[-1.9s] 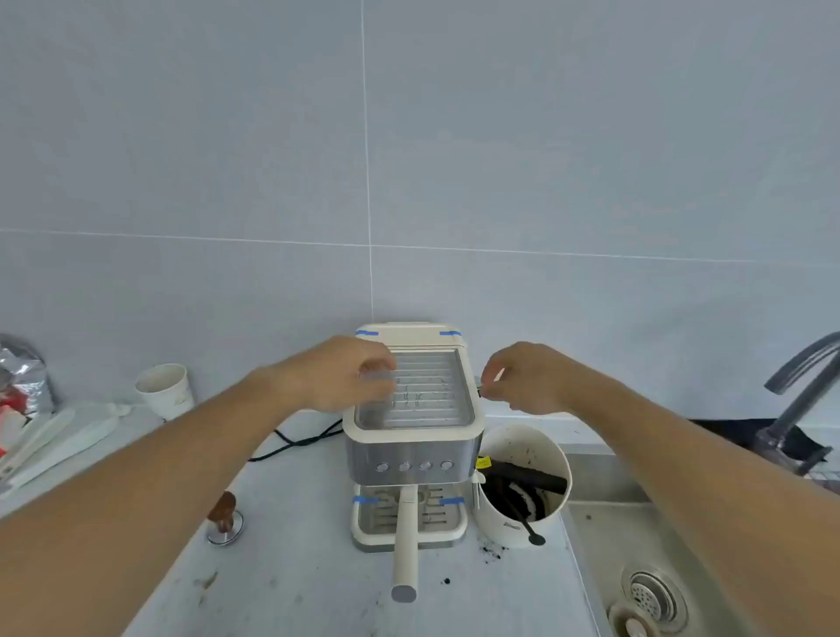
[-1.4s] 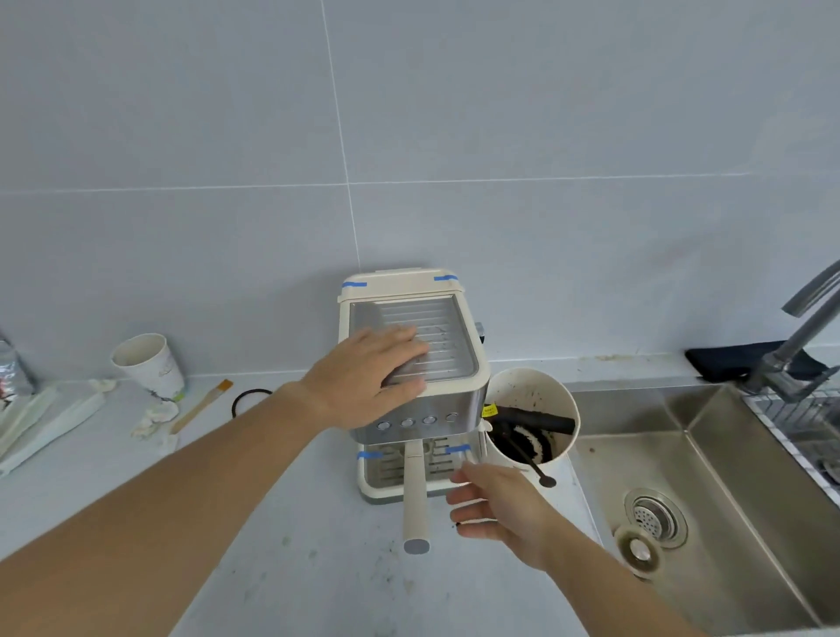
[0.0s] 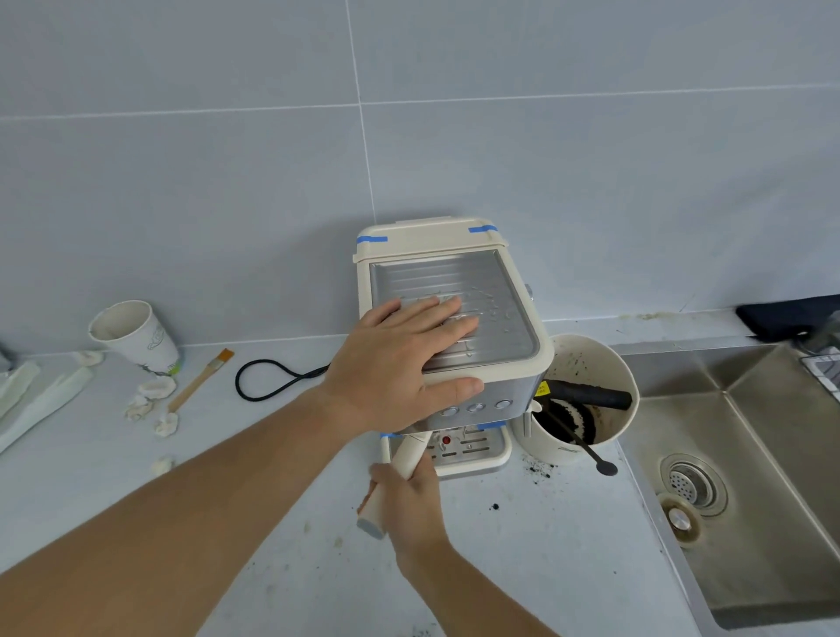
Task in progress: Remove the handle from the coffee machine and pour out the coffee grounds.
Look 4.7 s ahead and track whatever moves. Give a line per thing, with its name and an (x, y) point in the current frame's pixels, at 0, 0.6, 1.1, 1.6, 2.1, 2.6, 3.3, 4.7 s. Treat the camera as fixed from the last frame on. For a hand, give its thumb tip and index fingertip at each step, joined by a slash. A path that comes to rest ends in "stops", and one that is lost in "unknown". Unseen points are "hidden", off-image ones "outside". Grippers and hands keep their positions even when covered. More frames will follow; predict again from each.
portafilter with cream handle: (404, 464) (374, 449) (391, 458) (425, 509) (503, 565) (613, 578) (735, 453) (643, 395)
left hand: (477, 376)/(477, 312) (479, 377)/(476, 314) (478, 377)/(478, 313) (476, 379)/(477, 313) (478, 382)/(474, 317) (487, 380)/(477, 319) (534, 332)/(509, 292) (528, 328)/(510, 288)
right hand: (375, 475)/(381, 455) (339, 442)/(365, 432) (352, 458)/(373, 446) (386, 527)/(401, 516) (473, 620)/(478, 595) outside/(573, 609) (726, 466)/(664, 449) (660, 437)/(645, 394)

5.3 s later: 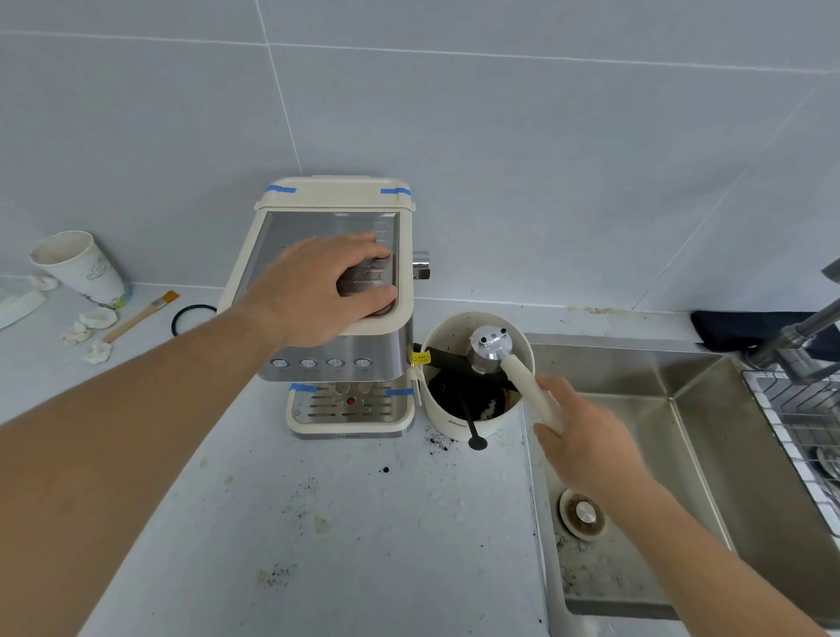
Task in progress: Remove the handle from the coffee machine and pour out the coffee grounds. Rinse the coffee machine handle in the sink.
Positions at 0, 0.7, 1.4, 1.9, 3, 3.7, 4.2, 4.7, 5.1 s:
portafilter with cream handle: (521, 377) (518, 380) (531, 381) (558, 399) (659, 385) (806, 406) (834, 405) (796, 390) (770, 392)
gray metal faucet lever: (827, 372) (827, 372) (827, 372) (827, 372) (827, 372) (827, 372) (827, 372) (835, 360) (804, 370)
left hand: (391, 288)/(390, 249) (391, 288)/(390, 251) (389, 288)/(388, 251) (387, 289)/(386, 249) (440, 274)/(445, 269) (800, 388)/(796, 397) (828, 391)/(831, 380) (800, 381)/(800, 373) (774, 386)/(775, 378)
right hand: (538, 418)/(534, 375) (533, 421)/(531, 378) (536, 423)/(538, 389) (564, 419)/(545, 407) (661, 400)/(636, 393) outside/(792, 418) outside/(832, 410) outside outside

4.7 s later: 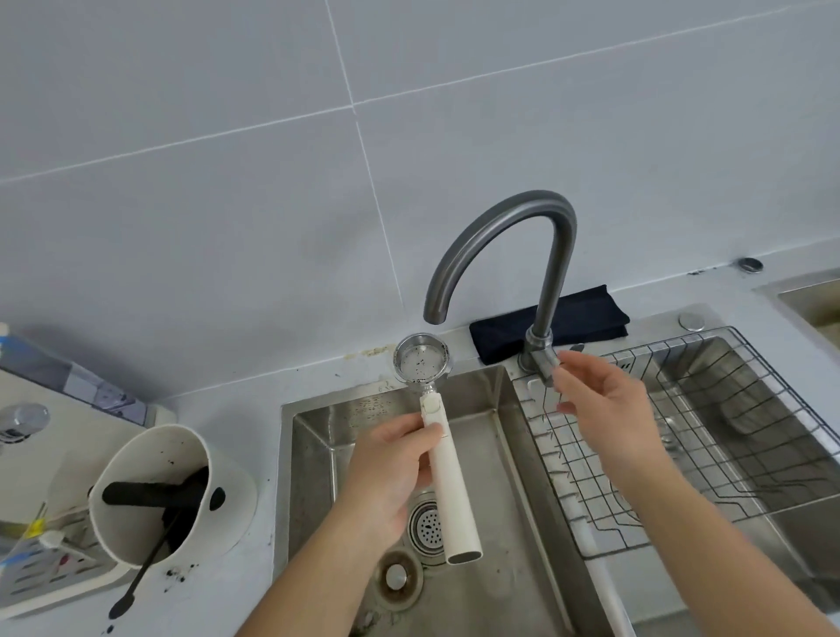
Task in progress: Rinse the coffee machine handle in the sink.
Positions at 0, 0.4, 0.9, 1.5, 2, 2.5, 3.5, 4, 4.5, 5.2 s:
portafilter with cream handle: (441, 444) (442, 441) (442, 442) (440, 438) (449, 418) (434, 412) (394, 419) (401, 404) (448, 403) (441, 424)
left hand: (442, 433)/(448, 421) (445, 433)/(450, 421) (444, 433)/(449, 421) (442, 430)/(448, 416) (451, 409)/(457, 397) (443, 391)/(455, 404) (409, 403)/(421, 392) (408, 394)/(419, 377) (453, 398)/(463, 380) (446, 402)/(461, 403)
right hand: (558, 371)/(556, 353) (571, 347)/(577, 340) (575, 351)/(579, 351) (576, 357)/(580, 355) stops

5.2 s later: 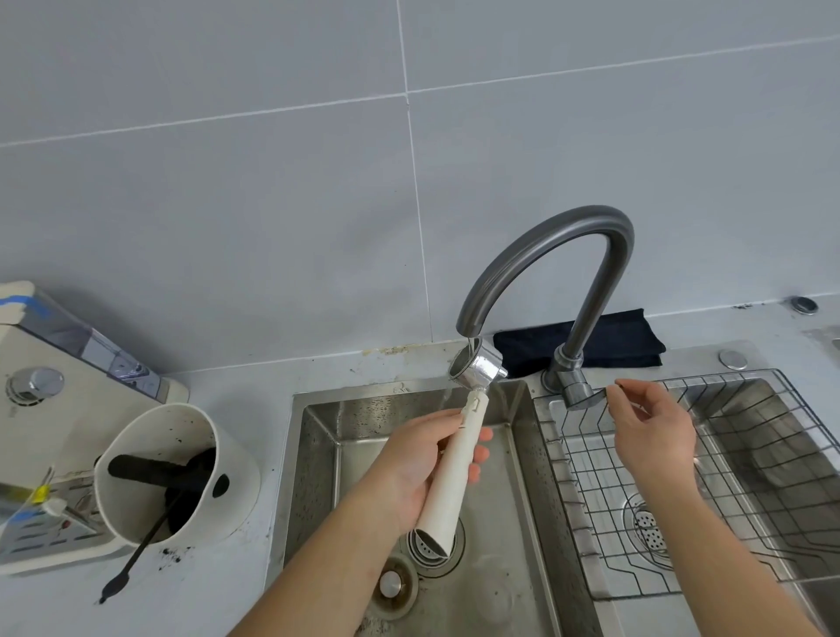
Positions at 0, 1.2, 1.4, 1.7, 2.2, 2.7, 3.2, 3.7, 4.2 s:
portafilter with cream handle: (461, 441) (451, 435) (457, 446) (440, 443) (427, 428) (451, 425) (467, 408) (475, 376) (470, 397)
left hand: (469, 419)/(484, 421) (460, 421)/(470, 413) (471, 427)/(475, 427) (453, 433)/(465, 417) (435, 421)/(449, 393) (459, 407)/(470, 398) (468, 386)/(479, 388) (474, 355)/(486, 362) (476, 373)/(486, 386)

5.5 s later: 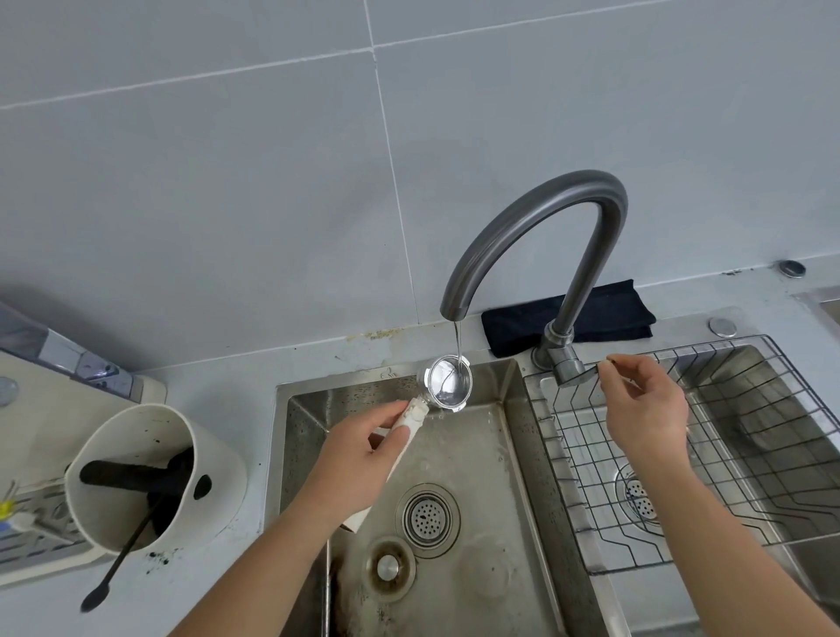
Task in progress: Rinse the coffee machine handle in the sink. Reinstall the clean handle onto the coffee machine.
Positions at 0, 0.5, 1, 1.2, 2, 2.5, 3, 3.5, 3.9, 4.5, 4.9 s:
portafilter with cream handle: (403, 432) (401, 420) (386, 412) (383, 415) (397, 469) (395, 469) (381, 489) (358, 513) (332, 516) (227, 582) outside
left hand: (406, 427)/(423, 399) (406, 425)/(416, 393) (389, 420)/(399, 386) (388, 425)/(396, 392) (400, 457)/(406, 432) (401, 456)/(406, 429) (387, 472)/(391, 446) (362, 492)/(362, 467) (334, 492)/(335, 468) (227, 550)/(234, 519) outside/(96, 602)
right hand: (605, 363)/(607, 359) (607, 362)/(607, 359) (605, 362)/(606, 359) (606, 363)/(607, 359) (603, 356)/(604, 352) (599, 345)/(600, 338) (601, 347)/(604, 340) (537, 417)/(541, 388) (392, 553)/(382, 544) outside/(220, 619) outside

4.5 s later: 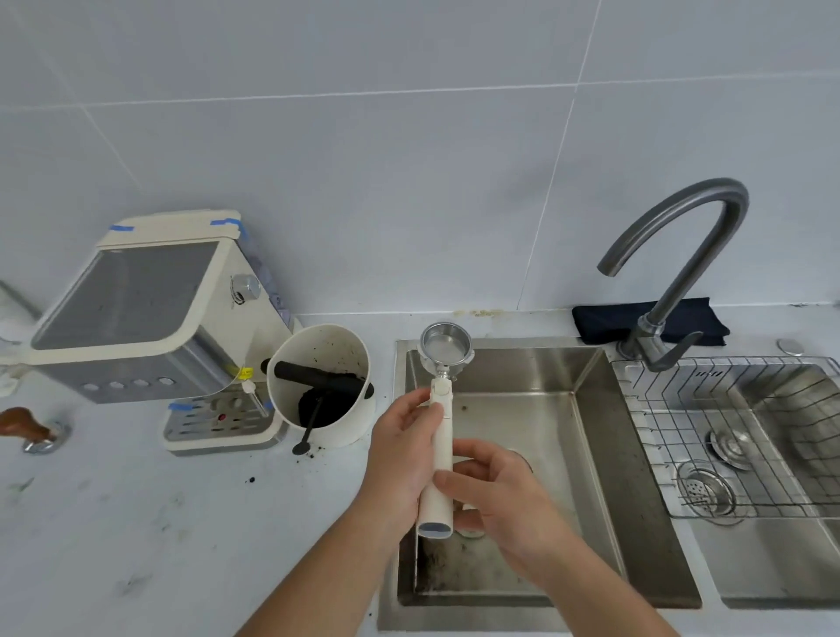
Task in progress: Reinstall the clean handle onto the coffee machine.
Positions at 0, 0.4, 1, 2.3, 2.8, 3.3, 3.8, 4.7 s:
portafilter with cream handle: (440, 427) (350, 463) (224, 552) (178, 451) (164, 435) (146, 437) (112, 424) (107, 422)
left hand: (438, 407)/(442, 388) (349, 441)/(357, 419) (229, 525)/(242, 502) (125, 318)/(144, 292) (128, 317)/(146, 286) stops
right hand: (436, 480)/(432, 451) (333, 527)/(338, 489) outside/(197, 578) (151, 492)/(172, 453) (141, 466)/(154, 430) (109, 463)/(141, 425) (70, 439)/(111, 408) (67, 434)/(110, 407)

